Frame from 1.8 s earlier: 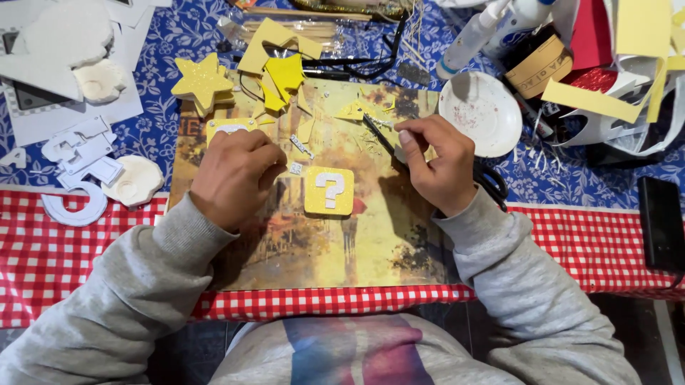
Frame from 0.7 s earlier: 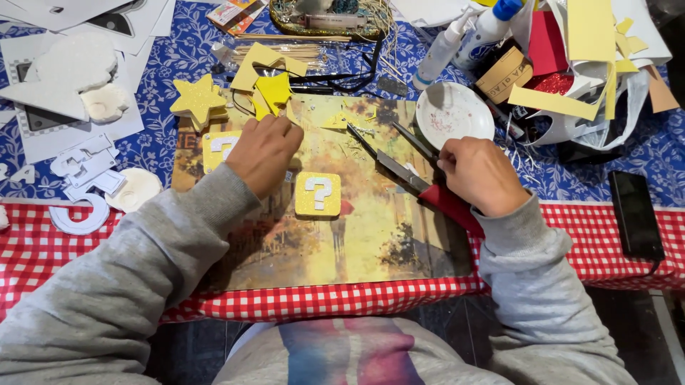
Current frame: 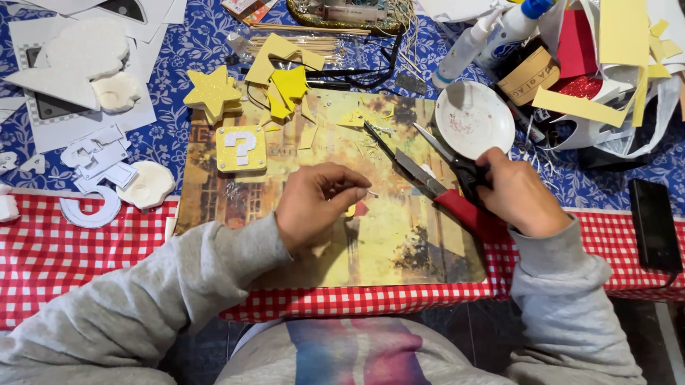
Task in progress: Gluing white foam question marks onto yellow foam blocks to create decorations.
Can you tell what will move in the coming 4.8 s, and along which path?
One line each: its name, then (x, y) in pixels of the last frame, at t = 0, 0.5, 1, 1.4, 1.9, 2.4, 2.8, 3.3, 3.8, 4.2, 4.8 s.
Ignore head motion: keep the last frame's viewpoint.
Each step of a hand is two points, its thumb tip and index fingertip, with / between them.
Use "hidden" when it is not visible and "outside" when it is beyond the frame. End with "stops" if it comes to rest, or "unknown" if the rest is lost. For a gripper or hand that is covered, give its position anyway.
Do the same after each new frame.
black-handled scissors: (458, 165) (469, 108) (398, 101) (391, 99) (390, 102) (388, 107) (386, 114) (384, 127) (383, 131) stops
small white strip with gray dots: (370, 192) (381, 129) (364, 117) (374, 137) (375, 137) (374, 136) (376, 131) (359, 134) (353, 125) (351, 122) (357, 122)
left hand: (360, 193)/(364, 187) (364, 133)/(366, 124) (348, 120)/(349, 117) (361, 137)/(362, 133) (363, 137)/(363, 134) (362, 137)/(364, 133) (360, 134)/(362, 131) (358, 137)/(359, 129) (354, 129)/(339, 114) (351, 129)/(336, 112) (360, 142)/(361, 140)
right hand: (482, 187)/(484, 163) (445, 165)/(443, 127) (382, 202)/(356, 166) (384, 200)/(358, 157) (384, 201)/(359, 156) (382, 200)/(357, 166) (377, 201)/(361, 172) (369, 203)/(363, 177) stops

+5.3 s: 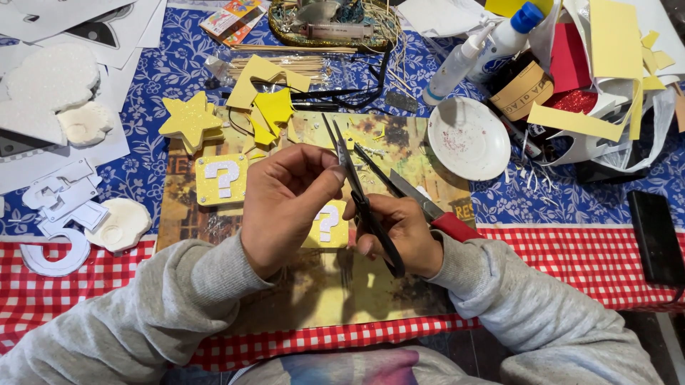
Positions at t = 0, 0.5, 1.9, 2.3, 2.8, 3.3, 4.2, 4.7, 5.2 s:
black-handled scissors: (359, 198) (360, 197) (361, 198) (361, 196) (361, 197) (361, 195) (360, 196) (359, 196) (381, 174)
right hand: (362, 246)/(349, 216) (366, 249)/(352, 214) (364, 248)/(352, 214) (361, 241)/(352, 213) (366, 250)/(351, 215) (365, 246)/(353, 212) (364, 246)/(350, 216) (361, 244)/(351, 214) (368, 217)/(360, 192)

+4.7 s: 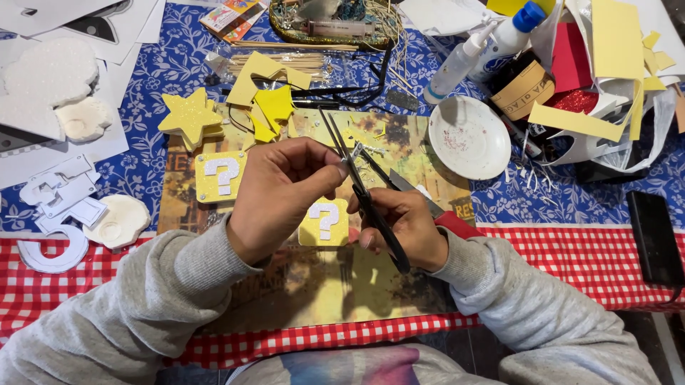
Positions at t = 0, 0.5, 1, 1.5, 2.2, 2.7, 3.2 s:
black-handled scissors: (360, 192) (382, 171) (398, 181) (415, 160) (370, 192) (363, 190) (362, 187)
small white strip with gray dots: (350, 155) (341, 160) (358, 199) (364, 196) (358, 174) (355, 171) (354, 167)
left hand: (339, 170)/(339, 168) (338, 165)/(336, 169) (354, 205)/(348, 201) (361, 201)/(358, 196) (351, 177)/(352, 179) stops
right hand: (361, 240)/(352, 211) (368, 214)/(360, 189) (367, 209)/(376, 178) (373, 199)/(385, 172) (373, 240)/(354, 199) (367, 241)/(348, 202) (364, 238)/(351, 203)

